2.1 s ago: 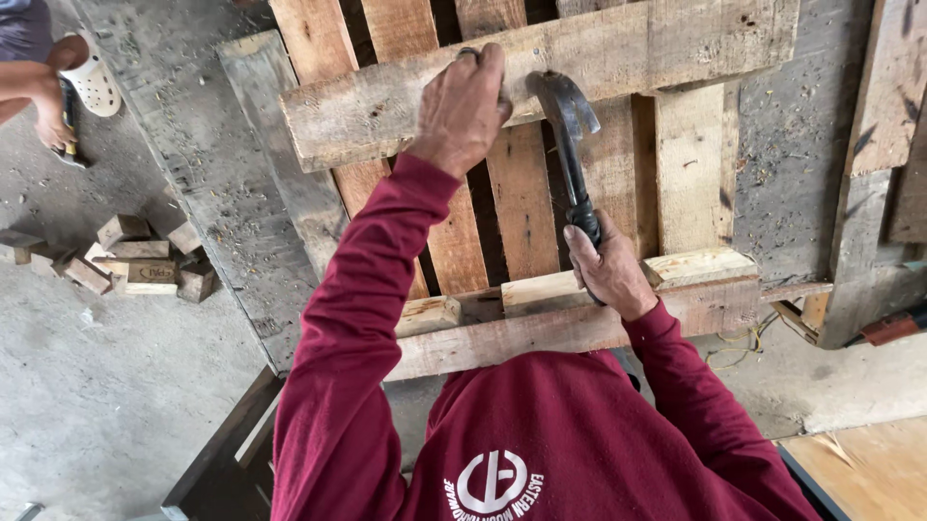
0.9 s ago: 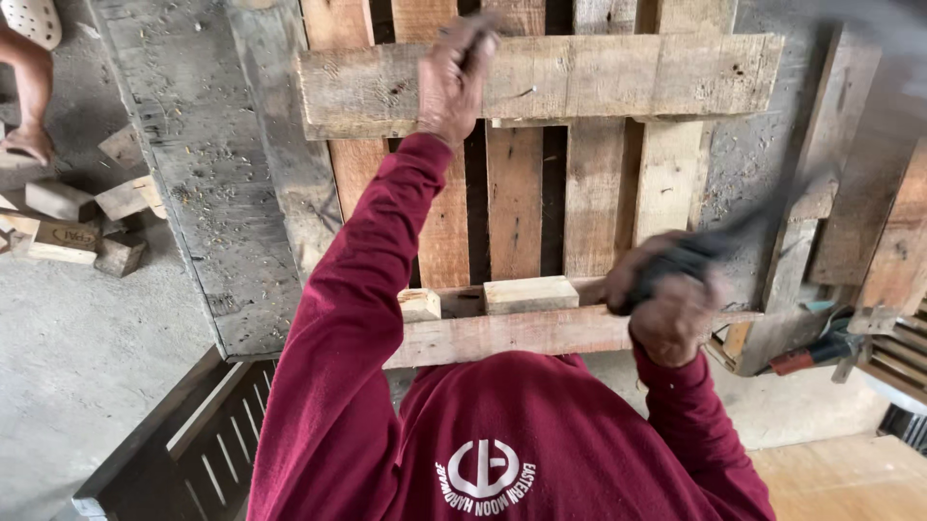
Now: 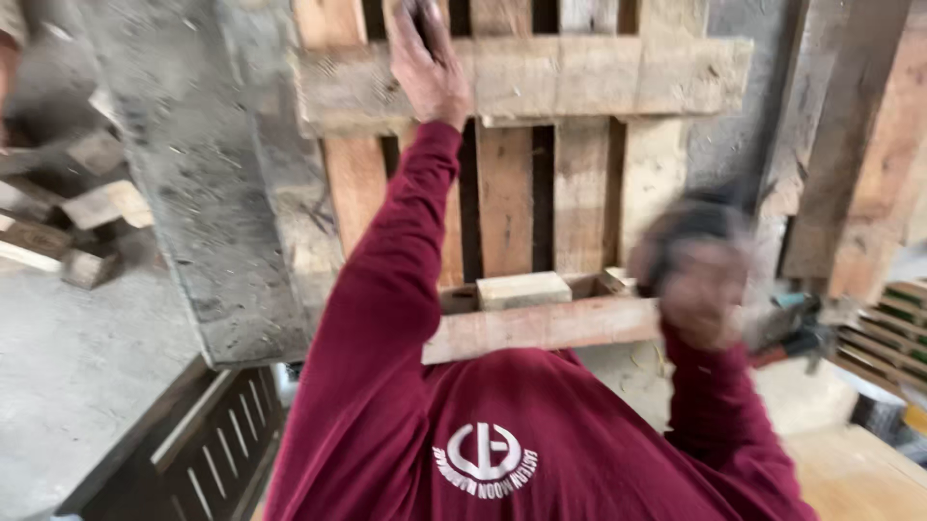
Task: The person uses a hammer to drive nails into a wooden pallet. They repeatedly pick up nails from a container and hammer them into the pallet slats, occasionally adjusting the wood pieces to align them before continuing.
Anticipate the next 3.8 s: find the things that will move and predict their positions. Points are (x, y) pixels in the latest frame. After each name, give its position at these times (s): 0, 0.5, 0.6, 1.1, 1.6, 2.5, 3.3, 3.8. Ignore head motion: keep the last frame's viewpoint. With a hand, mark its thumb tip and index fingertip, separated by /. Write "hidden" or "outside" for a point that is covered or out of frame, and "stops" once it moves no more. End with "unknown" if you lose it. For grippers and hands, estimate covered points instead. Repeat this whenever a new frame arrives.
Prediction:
claw hammer with black grip: (724, 210) (725, 187) (838, 247) (539, 179) (629, 205) (583, 250) (527, 331) (608, 220)
wooden pallet: (514, 137) (514, 137) (514, 137) (514, 137) (514, 137) (558, 191) (501, 264) (478, 239)
left hand: (427, 10)/(424, 2) (424, 13)/outside (428, 15)/outside (407, 11)/(409, 2) (570, 198)/(589, 211) (577, 287)/(583, 281) (509, 374)/(516, 361) (446, 394)/(426, 392)
right hand: (692, 233)/(662, 224) (692, 222)/(694, 180) (768, 264)/(757, 210) (544, 230)/(549, 225) (628, 274)/(646, 266) (632, 279)/(640, 256) (567, 374)/(583, 357) (597, 273)/(611, 258)

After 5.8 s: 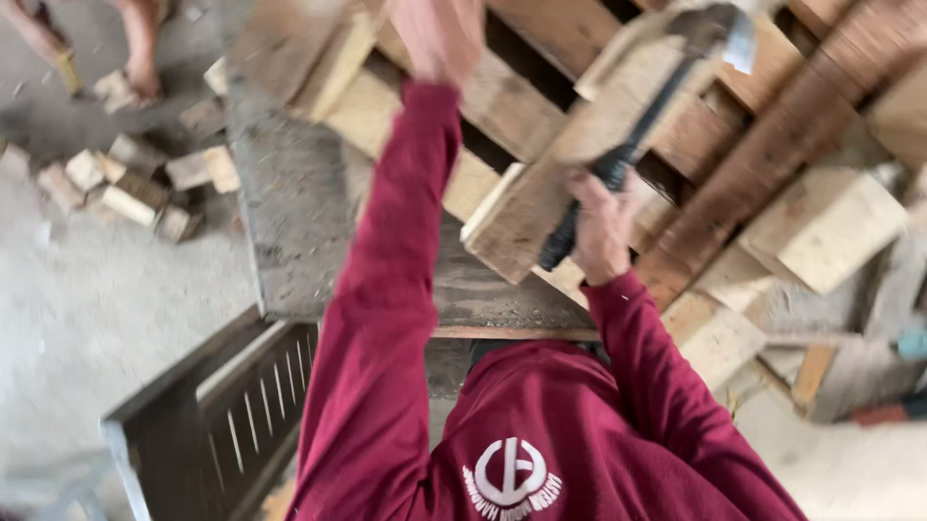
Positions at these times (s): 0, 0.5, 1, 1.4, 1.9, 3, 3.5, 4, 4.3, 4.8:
claw hammer with black grip: (649, 123) (847, 235) outside outside (726, 268) (620, 225) (610, 339) (584, 410) (543, 396) (580, 351)
wooden pallet: (608, 116) (592, 120) (617, 150) (604, 185) (580, 169) (578, 105) (604, 192) stops
left hand: (530, 31)/(513, 12) (616, 166)/(608, 161) (684, 303)/(665, 299) (681, 348)/(671, 334) (482, 418)/(502, 421) (367, 240)/(371, 253) (448, 217)/(436, 222) (448, 214)/(442, 221) (447, 216)/(441, 227) (440, 209)/(423, 212)
right hand: (581, 183)/(591, 171) (764, 276)/(781, 260) (919, 232)/outside (914, 201)/outside (709, 333)/(735, 320) (594, 294)/(629, 286) (620, 368)/(638, 346) (611, 408)/(617, 375) (579, 423)/(586, 395) (566, 401)/(563, 388)

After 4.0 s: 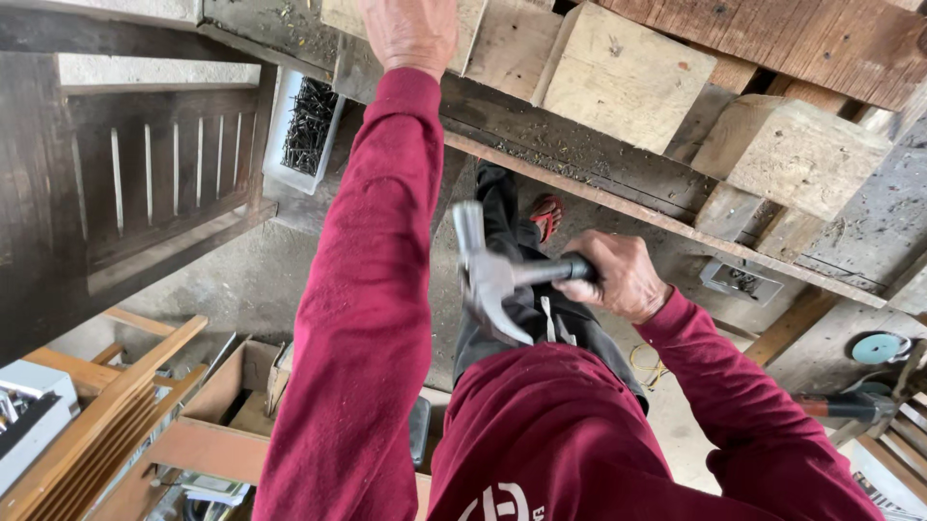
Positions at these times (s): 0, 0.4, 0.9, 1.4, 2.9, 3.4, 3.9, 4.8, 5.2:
claw hammer with black grip: (524, 274) (483, 240) (549, 177) (534, 167) (511, 224) (510, 250) (542, 213) (566, 173) (555, 159)
left hand: outside/(427, 3) outside outside outside outside outside outside outside outside
right hand: (557, 276)/(576, 242) (515, 279)/(533, 255) (511, 234)/(512, 226) (492, 220)/(485, 223) (461, 238)/(463, 236) (456, 248)/(451, 243) (473, 234)/(463, 226) (496, 202)/(478, 203) (498, 196)/(473, 211)

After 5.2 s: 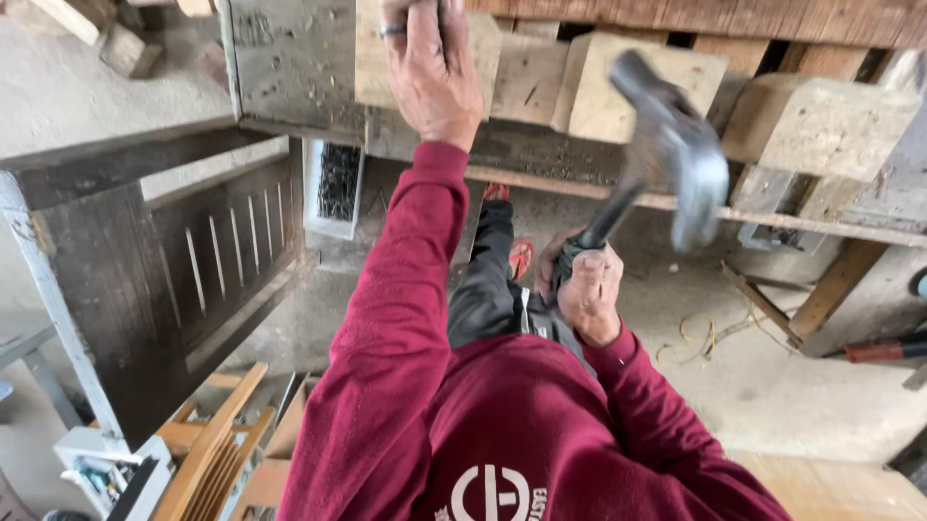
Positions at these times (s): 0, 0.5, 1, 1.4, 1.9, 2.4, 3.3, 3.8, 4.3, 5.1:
claw hammer with black grip: (630, 191) (630, 200) (587, 190) (610, 190) (611, 174) (559, 182) (615, 258) (678, 306) (719, 297) (709, 263)
left hand: (451, 5)/outside (456, 3)/outside (465, 3)/outside outside/(442, 5) (452, 0)/outside (452, 7)/(442, 7) outside (761, 12)/(749, 4) (764, 1)/outside outside
right hand: (580, 236)/(552, 250) (569, 231)/(546, 242) (537, 213)/(523, 236) (567, 223)/(543, 235) (562, 219)/(542, 228) (530, 216)/(517, 233) (600, 293)/(602, 285) (682, 316)/(710, 297) (716, 280)/(729, 265) (698, 292)/(721, 275)

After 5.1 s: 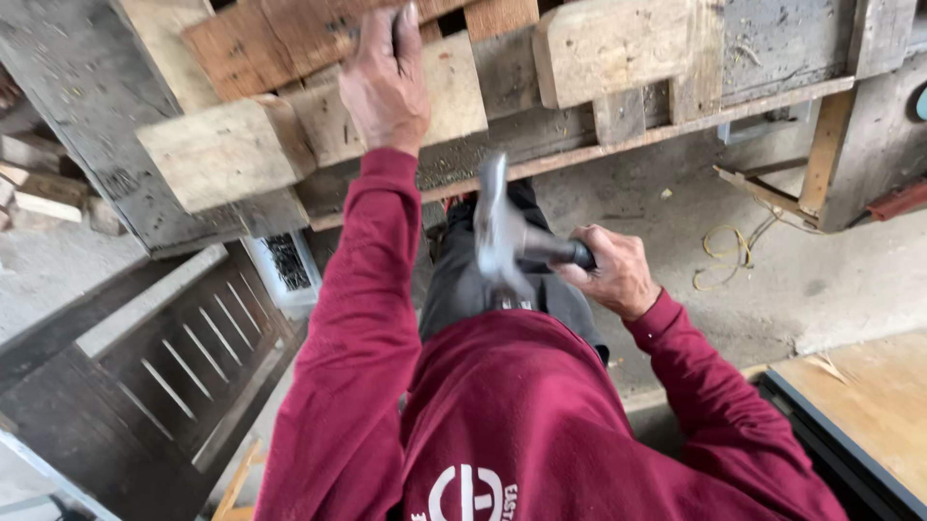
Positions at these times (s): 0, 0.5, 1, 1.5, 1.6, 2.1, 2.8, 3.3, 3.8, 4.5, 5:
claw hammer with black grip: (526, 243) (525, 228) (515, 224) (522, 210) (532, 254) (596, 193) (612, 126) outside outside stops
reddish-brown wooden plank: (348, 26) (348, 26) (348, 26) (348, 26) (348, 26) (348, 26) (348, 26) (348, 26) (348, 26) (348, 26) outside
left hand: (408, 10)/(406, 18) outside/(407, 14) outside/(399, 19) (399, 3)/(400, 27) (399, 3)/(397, 28) (405, 10)/(409, 33) outside outside/(387, 22) (364, 19)/(363, 42) (351, 78)/(350, 88) (403, 64)/outside
right hand: (559, 262)/(578, 237) (555, 244)/(575, 221) (544, 256)/(559, 238) (541, 259)/(557, 248) (547, 240)/(561, 224) (566, 222)/(558, 224) (599, 191)/(600, 208) (705, 65)/(722, 66) (434, 157)/(398, 69) (414, 151)/(371, 72) outside

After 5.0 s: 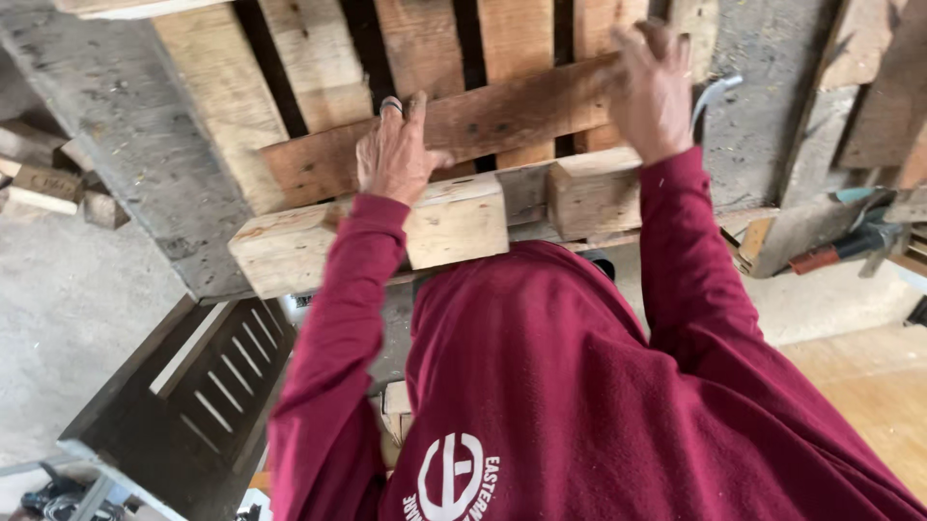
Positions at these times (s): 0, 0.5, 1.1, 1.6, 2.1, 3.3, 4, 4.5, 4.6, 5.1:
reddish-brown wooden plank: (463, 127) (511, 96) (545, 202) (548, 262) (543, 255) (589, 267) (657, 307) stops
left hand: (448, 157)/(412, 93) (412, 136)/(389, 53) (523, 184)/(495, 152) (554, 231)/(540, 220) (556, 229)/(541, 157) (604, 221)/(601, 153) (662, 243)/(673, 222) (667, 243)/(681, 232) (670, 238)/(679, 218) (682, 264)/(679, 258)
right hand: (613, 72)/(619, 36) (703, 49)/(711, 24) (679, 133)/(681, 114) (684, 173)/(689, 164) (696, 191)/(689, 187) (684, 208)/(682, 191) (707, 272)/(718, 258) (689, 260)/(692, 252) (699, 258)/(698, 251) (699, 254)/(697, 249)

